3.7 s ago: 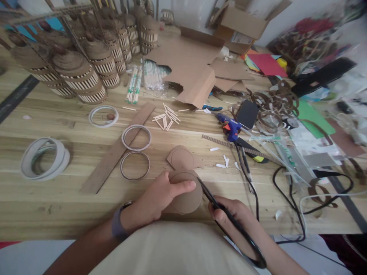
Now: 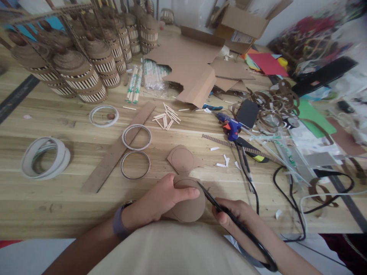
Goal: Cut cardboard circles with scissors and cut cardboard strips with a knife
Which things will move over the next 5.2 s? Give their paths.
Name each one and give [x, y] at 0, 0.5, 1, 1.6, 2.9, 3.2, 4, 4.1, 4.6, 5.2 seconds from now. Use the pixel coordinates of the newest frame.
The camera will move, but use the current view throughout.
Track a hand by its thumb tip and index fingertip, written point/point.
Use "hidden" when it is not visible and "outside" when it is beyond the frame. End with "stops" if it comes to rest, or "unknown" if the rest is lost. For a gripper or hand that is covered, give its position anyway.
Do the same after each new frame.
black scissors: [224, 213] [226, 214] [226, 214] [221, 211] [223, 212] [224, 213] [225, 215] [226, 215] [227, 216] [222, 182]
brown cardboard circle: [188, 200] [188, 201] [188, 200] [188, 198] hidden [189, 203] [189, 204] [189, 204] [190, 206] [199, 158]
right hand: [216, 213]/[227, 224] [215, 214]/[227, 225] [216, 216]/[227, 225] [215, 216]/[216, 220] [217, 212]/[223, 222] [218, 212]/[224, 223] [219, 214]/[225, 226] [219, 215]/[226, 226] [218, 217]/[228, 227] [224, 176]/[211, 191]

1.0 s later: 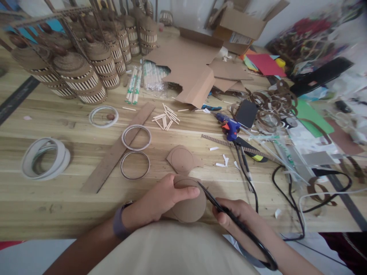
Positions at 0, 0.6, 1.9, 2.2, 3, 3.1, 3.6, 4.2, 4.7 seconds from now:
black scissors: [225, 213] [220, 210] [222, 211] [223, 212] [224, 214] [225, 214] [226, 215] [221, 181] [199, 186]
brown cardboard circle: [187, 199] [187, 198] hidden [188, 202] [188, 204] [188, 204] [189, 205] [198, 158] [173, 165]
right hand: [215, 215]/[226, 224] [214, 215]/[215, 219] [216, 211]/[222, 221] [216, 211]/[223, 222] [218, 213]/[225, 225] [218, 214]/[225, 225] [217, 216]/[227, 226] [223, 175]/[210, 190] [195, 182]/[194, 195]

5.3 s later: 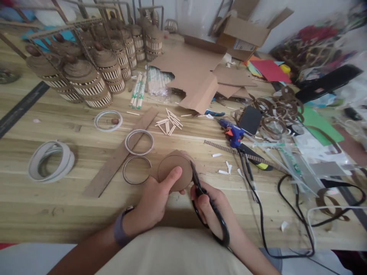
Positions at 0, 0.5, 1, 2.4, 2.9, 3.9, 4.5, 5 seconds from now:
black scissors: [201, 195] [203, 195] [203, 196] [205, 198] [207, 201] [207, 202] [208, 202] [210, 203]
brown cardboard circle: [175, 173] [176, 174] [176, 175] [177, 177] [177, 178] [177, 178] [178, 180] [180, 181]
right hand: [201, 195]/[194, 204] [205, 196]/[195, 202] [205, 196]/[196, 206] [204, 193]/[202, 213] [205, 195]/[205, 214] [203, 195]/[203, 214] [205, 197]/[207, 215] [207, 200]/[208, 215]

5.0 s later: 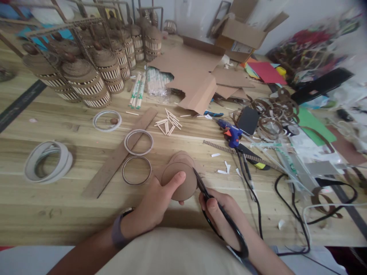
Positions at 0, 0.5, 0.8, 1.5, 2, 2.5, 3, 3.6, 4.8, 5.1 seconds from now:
black scissors: [210, 202] [211, 203] [212, 204] [214, 204] [214, 205] [216, 207] [217, 208] [217, 209] [220, 212] [220, 211]
brown cardboard circle: [179, 181] [180, 182] [180, 183] [182, 185] [182, 186] [183, 187] [184, 188] [185, 190] [186, 191] [186, 192]
left hand: [187, 171]/[180, 175] [186, 172]/[180, 172] [188, 172]/[182, 168] [188, 174]/[181, 168] [190, 176]/[185, 172] [191, 177]/[187, 177] [193, 178]/[188, 177] [192, 181]/[185, 177] [193, 180]/[187, 179] [193, 181]/[187, 179]
right hand: [208, 199]/[208, 214] [206, 198]/[210, 216] [206, 199]/[211, 217] [209, 202]/[213, 216] [209, 202]/[216, 218] [209, 204]/[216, 219] [212, 210]/[215, 219] [210, 206]/[218, 221] [212, 212]/[219, 224] [213, 211]/[219, 223]

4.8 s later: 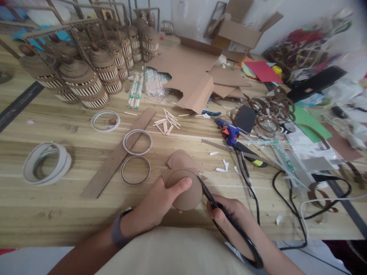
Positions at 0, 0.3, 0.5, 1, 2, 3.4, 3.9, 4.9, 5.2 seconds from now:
black scissors: [218, 209] [218, 207] [218, 208] [220, 210] [221, 212] [221, 213] [221, 214] [224, 218] [226, 219]
brown cardboard circle: [185, 189] [185, 190] [186, 191] [186, 193] [187, 196] [188, 198] [188, 198] [189, 202] [189, 203]
left hand: [191, 178]/[186, 177] [191, 179]/[186, 177] [192, 179]/[184, 177] [192, 180]/[187, 178] [195, 183]/[187, 178] [198, 187]/[189, 182] [197, 187]/[189, 180] [198, 190]/[190, 183] [199, 192]/[193, 183]
right hand: [210, 209]/[217, 221] [211, 208]/[218, 219] [211, 208]/[218, 220] [212, 209]/[221, 221] [213, 215]/[221, 224] [222, 221]/[219, 224] [228, 223]/[217, 226] [221, 214]/[223, 227] [222, 216]/[224, 228]

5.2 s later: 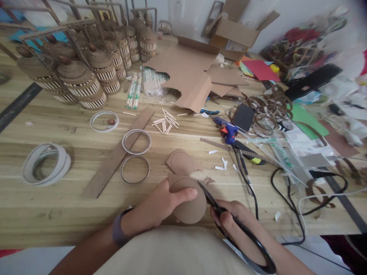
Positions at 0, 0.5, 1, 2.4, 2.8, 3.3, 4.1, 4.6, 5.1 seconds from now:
black scissors: [224, 215] [214, 208] [214, 209] [214, 211] [216, 213] [217, 214] [217, 217] [217, 215] [219, 218]
brown cardboard circle: [189, 201] [184, 190] [182, 192] [182, 196] [183, 198] [183, 200] [183, 201] [184, 203] [185, 206]
left hand: [198, 189]/[192, 181] [194, 176]/[191, 175] [191, 179]/[180, 174] [193, 183]/[183, 174] [194, 185]/[185, 174] [196, 188]/[189, 176] [197, 190]/[196, 181] [198, 192]/[199, 181] [199, 197]/[199, 184]
right hand: [221, 212]/[223, 225] [206, 210]/[213, 216] [205, 209]/[207, 217] [209, 210]/[210, 220] [209, 212]/[212, 222] [210, 213]/[214, 225] [211, 219]/[215, 227] [209, 215]/[215, 225] [212, 220]/[219, 229]

